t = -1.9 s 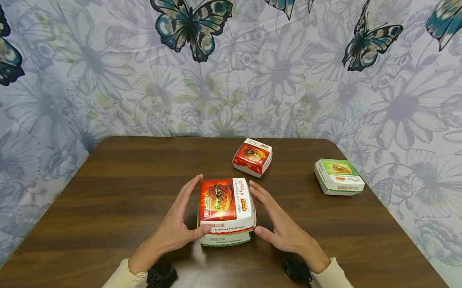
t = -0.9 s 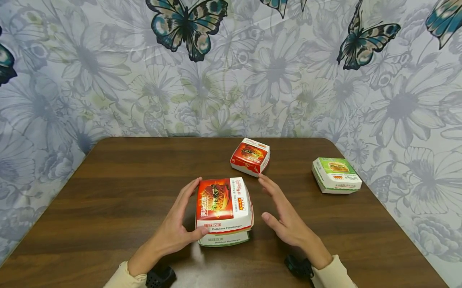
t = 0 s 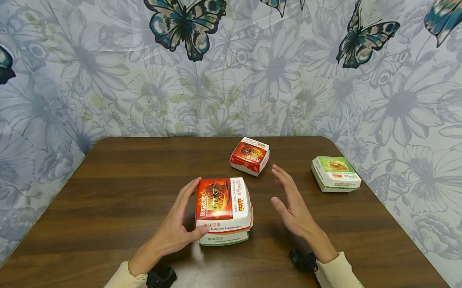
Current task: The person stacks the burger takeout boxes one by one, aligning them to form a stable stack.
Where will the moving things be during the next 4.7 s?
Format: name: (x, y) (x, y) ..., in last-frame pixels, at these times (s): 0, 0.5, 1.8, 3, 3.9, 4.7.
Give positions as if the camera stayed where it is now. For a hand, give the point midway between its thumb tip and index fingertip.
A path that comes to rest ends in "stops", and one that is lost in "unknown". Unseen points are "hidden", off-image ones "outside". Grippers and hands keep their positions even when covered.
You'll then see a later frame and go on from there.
right hand: (272, 184) (282, 178) (300, 170) (320, 167) (328, 169) (338, 171)

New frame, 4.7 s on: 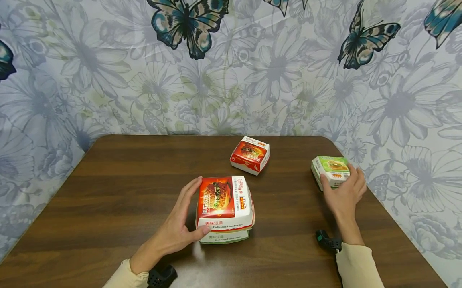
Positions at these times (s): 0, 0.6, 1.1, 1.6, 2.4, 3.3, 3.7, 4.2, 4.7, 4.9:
green and white burger box: (335, 172) (335, 172) (334, 171) (333, 171) (330, 170) (326, 164) (324, 161) (321, 159) (319, 157) (317, 157)
right hand: (338, 171) (340, 173) (340, 175) (340, 176) (338, 175) (335, 171) (333, 169) (331, 166) (328, 166) (327, 166)

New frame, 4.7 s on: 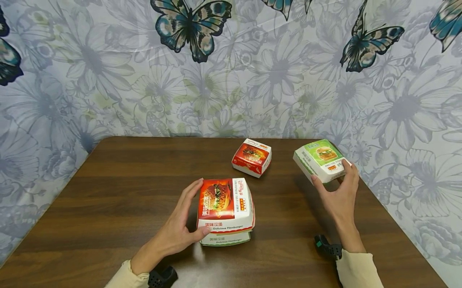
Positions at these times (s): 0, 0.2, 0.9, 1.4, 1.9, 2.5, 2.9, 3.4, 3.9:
green and white burger box: (320, 160) (319, 160) (311, 160) (305, 161) (300, 162) (296, 162) (294, 161) (292, 160) (289, 159)
right hand: (330, 169) (329, 169) (322, 170) (318, 171) (315, 171) (311, 171) (309, 171) (307, 169) (305, 169)

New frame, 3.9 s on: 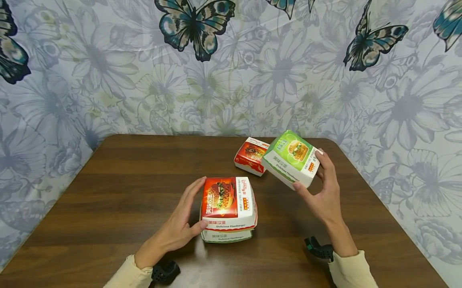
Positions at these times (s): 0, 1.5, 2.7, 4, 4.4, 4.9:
green and white burger box: (291, 158) (264, 166) (242, 177) (228, 184) stops
right hand: (307, 168) (281, 174) (260, 185) (248, 189) stops

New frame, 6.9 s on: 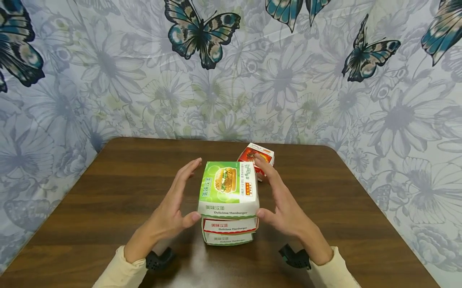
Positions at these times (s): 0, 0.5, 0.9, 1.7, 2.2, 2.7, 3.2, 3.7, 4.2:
left hand: (197, 186) (206, 172) (214, 167) (219, 177) (220, 180) stops
right hand: (257, 185) (265, 169) (268, 158) (277, 141) (277, 139) (275, 143) (272, 147) (270, 153) (267, 159)

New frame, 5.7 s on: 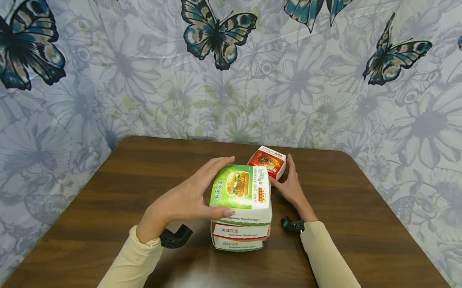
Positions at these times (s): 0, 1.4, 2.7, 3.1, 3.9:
red and white burger box: (267, 163) (268, 163) (267, 157) (269, 154) (271, 147)
right hand: (280, 166) (279, 165) (279, 159) (280, 156) (284, 149)

